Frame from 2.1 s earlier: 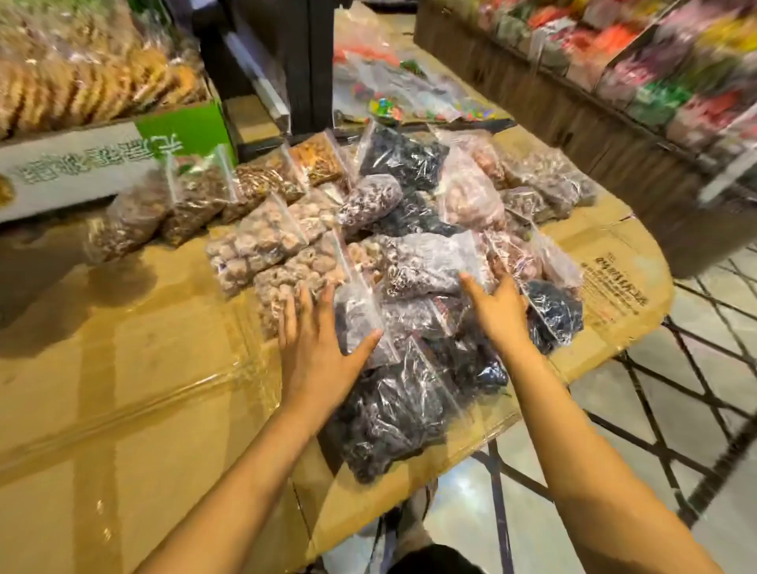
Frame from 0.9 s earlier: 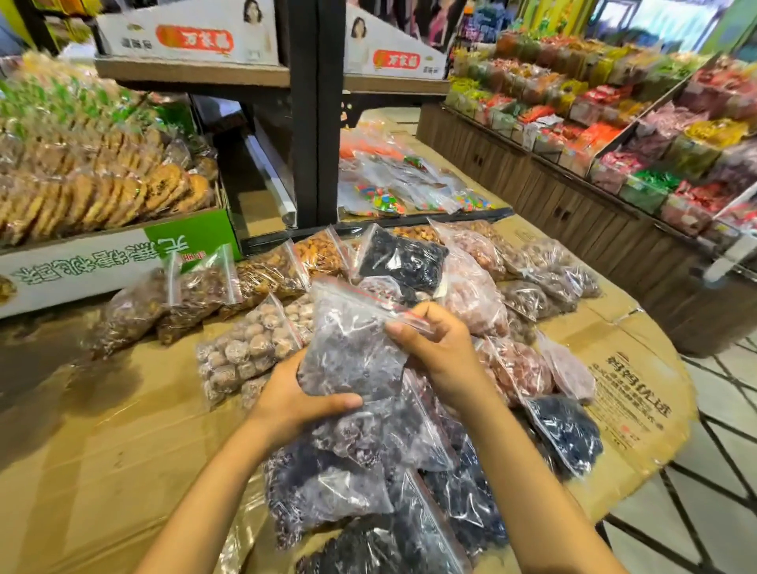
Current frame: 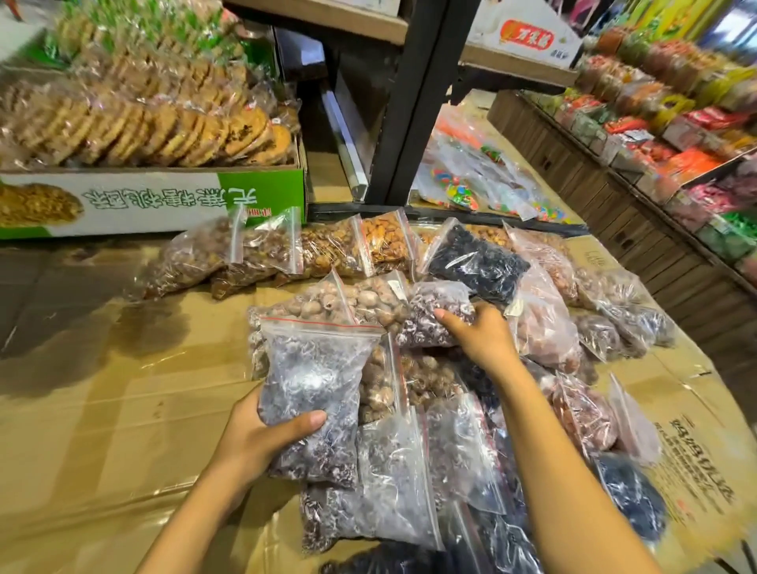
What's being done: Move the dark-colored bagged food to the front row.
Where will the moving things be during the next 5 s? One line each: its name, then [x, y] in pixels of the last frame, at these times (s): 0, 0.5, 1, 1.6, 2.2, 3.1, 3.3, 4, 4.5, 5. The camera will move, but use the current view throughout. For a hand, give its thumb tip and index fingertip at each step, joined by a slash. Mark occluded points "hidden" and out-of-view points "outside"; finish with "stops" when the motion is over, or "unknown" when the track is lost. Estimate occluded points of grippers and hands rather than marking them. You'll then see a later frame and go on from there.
bag of frosted purple dried fruit: [315, 399] [315, 472] [303, 501] [278, 561] [361, 573] [311, 512] [304, 503] [313, 504] [298, 502] [298, 502]
bag of frosted purple dried fruit: [434, 314] [471, 421] [473, 438] [466, 442] [267, 510] [217, 518] [237, 505] [228, 509] [207, 516] [207, 516]
left hand: [330, 433]/[308, 374] [322, 513]/[320, 432] [337, 550]/[314, 409] [306, 563]/[261, 407] outside/[274, 498] outside/[186, 432] outside/[206, 446] [224, 560]/[201, 424] [459, 486]/[404, 366] [561, 419]/[495, 340]
right hand: [434, 308]/[465, 311] [484, 443]/[507, 413] [494, 439]/[515, 446] [466, 439]/[496, 452] [362, 478]/[373, 423] [256, 479]/[265, 484] [295, 480]/[326, 444] [348, 493]/[354, 484] [531, 406]/[551, 395] [527, 371]/[533, 370]

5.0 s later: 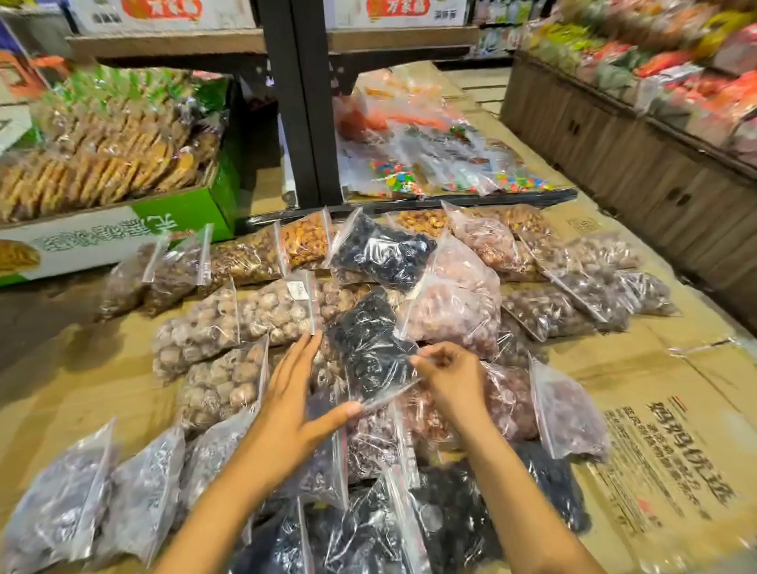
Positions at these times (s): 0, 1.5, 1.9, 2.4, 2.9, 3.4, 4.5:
bag of black dried fruit: [374, 349] [301, 382] [262, 445] outside outside outside hidden
bag of black dried fruit: [381, 252] [367, 244] [392, 259] [429, 478] outside outside [640, 518]
left hand: [361, 406]/[318, 326] [330, 401]/[272, 353] [292, 482]/[211, 405] outside outside/[151, 568] outside [506, 504]/[495, 509]
right hand: [410, 358]/[417, 356] [369, 274]/[402, 226] [389, 309]/[411, 261] [410, 553]/[456, 481] outside outside outside/[678, 499]

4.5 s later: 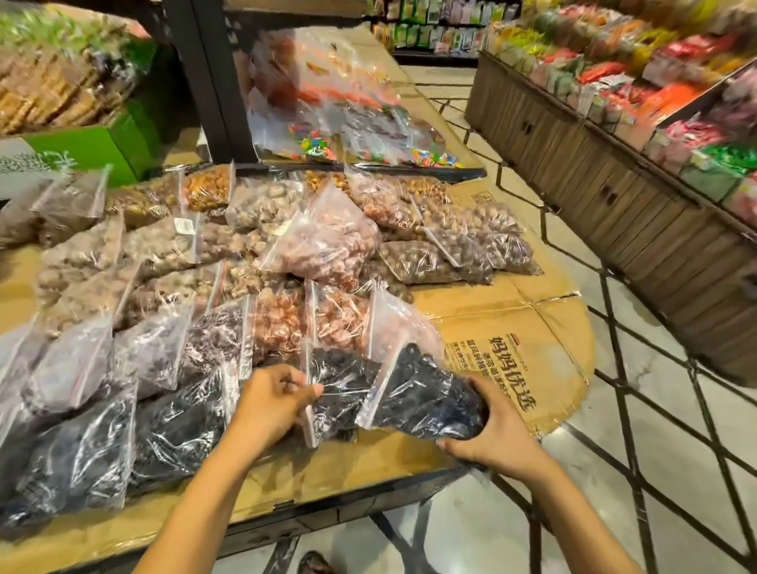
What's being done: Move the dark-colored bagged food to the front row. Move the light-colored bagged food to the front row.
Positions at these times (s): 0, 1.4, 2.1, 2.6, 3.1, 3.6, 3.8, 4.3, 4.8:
bag of pale pink dried fruit: [403, 329] [415, 311] [397, 306] stops
labelled bag of pink dried fruit: [317, 249] [317, 249] [317, 249] [317, 249] [318, 250] [316, 247] [316, 222] [447, 282] [456, 317]
bag of pink dried fruit: [339, 215] [339, 215] [339, 215] [339, 215] [332, 212] [352, 199] [408, 183] [540, 235] [542, 276]
left hand: [319, 390]/[306, 392] [384, 300]/[395, 302] [456, 391]/[429, 351] [375, 286]/[337, 248] [319, 232]/[286, 273] [320, 227]/[272, 240] [321, 207]/[271, 215] [444, 265]/[406, 276] [438, 295]/[432, 307]
right hand: [436, 446]/[445, 379] [434, 338]/[418, 309] [425, 270]/[419, 254] [376, 232]/[381, 216] [320, 218]/[347, 215] [344, 198]/[367, 200] [410, 160]/[427, 178] [531, 216]/[544, 223] [520, 267]/[523, 263]

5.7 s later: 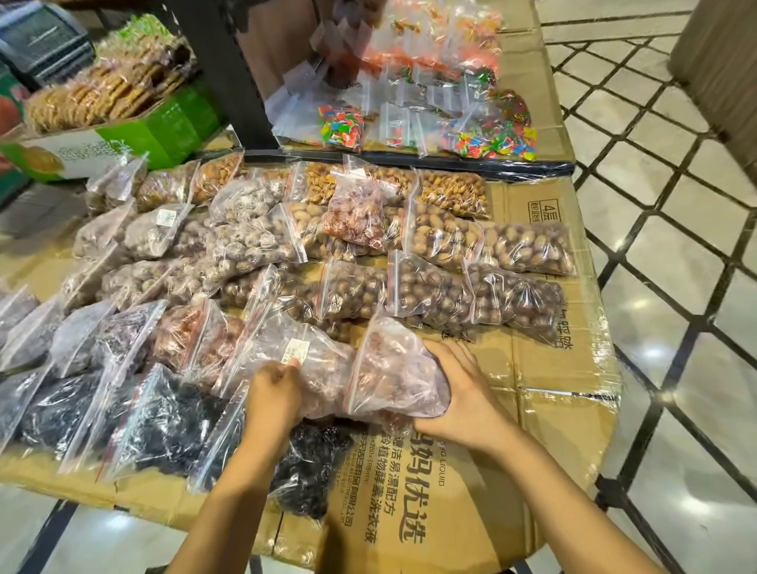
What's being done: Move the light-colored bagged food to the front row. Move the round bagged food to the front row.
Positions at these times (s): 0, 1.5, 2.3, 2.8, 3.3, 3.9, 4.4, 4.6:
labelled bag of pink dried fruit: [313, 369] [330, 378] stops
bag of pink dried fruit: [396, 373] [398, 391] stops
bag of round whitish plums: [248, 198] [248, 198] [235, 194] [122, 190] outside outside outside outside
bag of round tan plums: [254, 240] [254, 240] [266, 254] [229, 237] [210, 326] [27, 534] outside outside
left hand: [292, 366]/[307, 396] [220, 225]/[211, 197] [237, 201]/[219, 212] [99, 158]/[122, 194] outside outside outside outside
right hand: [400, 420]/[413, 339] [282, 258]/[318, 253] [251, 233]/[292, 248] [188, 228]/[209, 222] [134, 325]/[228, 312] outside outside outside

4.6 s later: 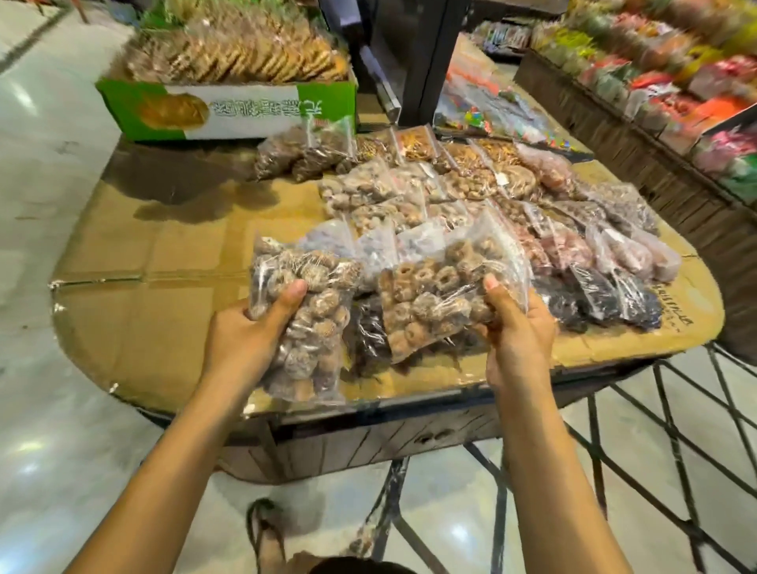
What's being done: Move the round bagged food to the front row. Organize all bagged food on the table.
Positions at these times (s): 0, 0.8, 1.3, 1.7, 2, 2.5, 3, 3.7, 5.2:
bag of round whitish plums: [305, 320] [174, 210] [235, 200] [246, 218] [241, 188] [298, 171] [312, 190] stops
bag of round tan plums: [450, 290] [279, 229] [292, 237] [273, 213] [265, 213] [274, 238] [298, 204] [324, 225] [324, 225]
left hand: [302, 280]/[290, 320] [175, 172]/[181, 211] [244, 179]/[237, 196] [207, 210]/[253, 202] [219, 177]/[255, 163] [304, 160]/[327, 154] [319, 151]/[334, 147] [262, 181]/[292, 173] [344, 254]/[330, 227]
right hand: [487, 279]/[491, 278] [286, 220]/[307, 218] [293, 229]/[311, 227] [273, 202]/[282, 200] [261, 204]/[265, 200] [262, 217]/[280, 222] [291, 181]/[298, 174] [280, 236]/[307, 249] [387, 268]/[429, 262]

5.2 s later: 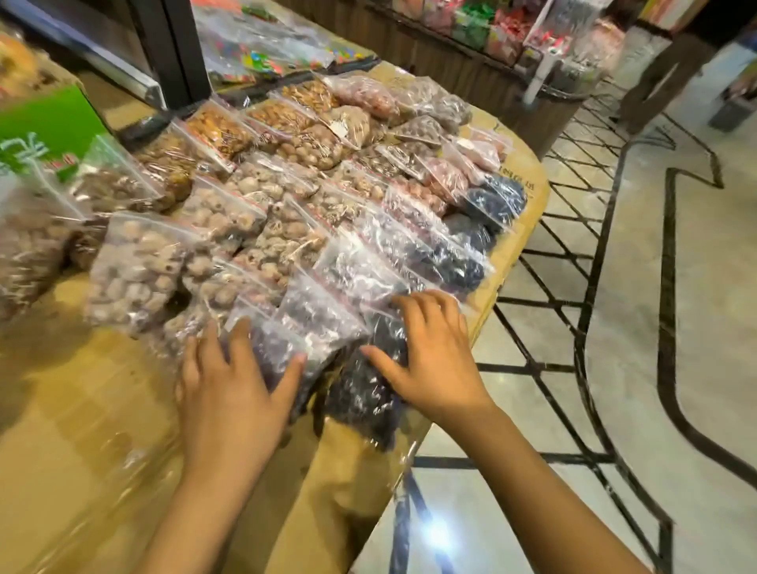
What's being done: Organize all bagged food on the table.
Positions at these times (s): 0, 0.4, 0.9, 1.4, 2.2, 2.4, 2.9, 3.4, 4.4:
bag of reddish-pink dried fruit: [364, 95] [364, 95] [364, 95] [364, 95] [439, 74] [503, 63] [500, 117] [490, 137] [494, 130]
left hand: [297, 359]/[238, 330] [372, 241]/[319, 223] [457, 169]/[411, 171] [444, 94]/[403, 89] [468, 63]/[458, 82] [538, 66]/[524, 64] [523, 123]/[509, 125] [507, 125]/[487, 128] [521, 105]/[500, 119]
right hand: [366, 344]/[393, 301] [418, 244]/[436, 219] [494, 162]/[489, 147] [495, 114]/[492, 99] [514, 64]/[492, 66] [536, 42]/[505, 64] [522, 111]/[504, 104] [518, 134]/[481, 115] [512, 136]/[486, 123]

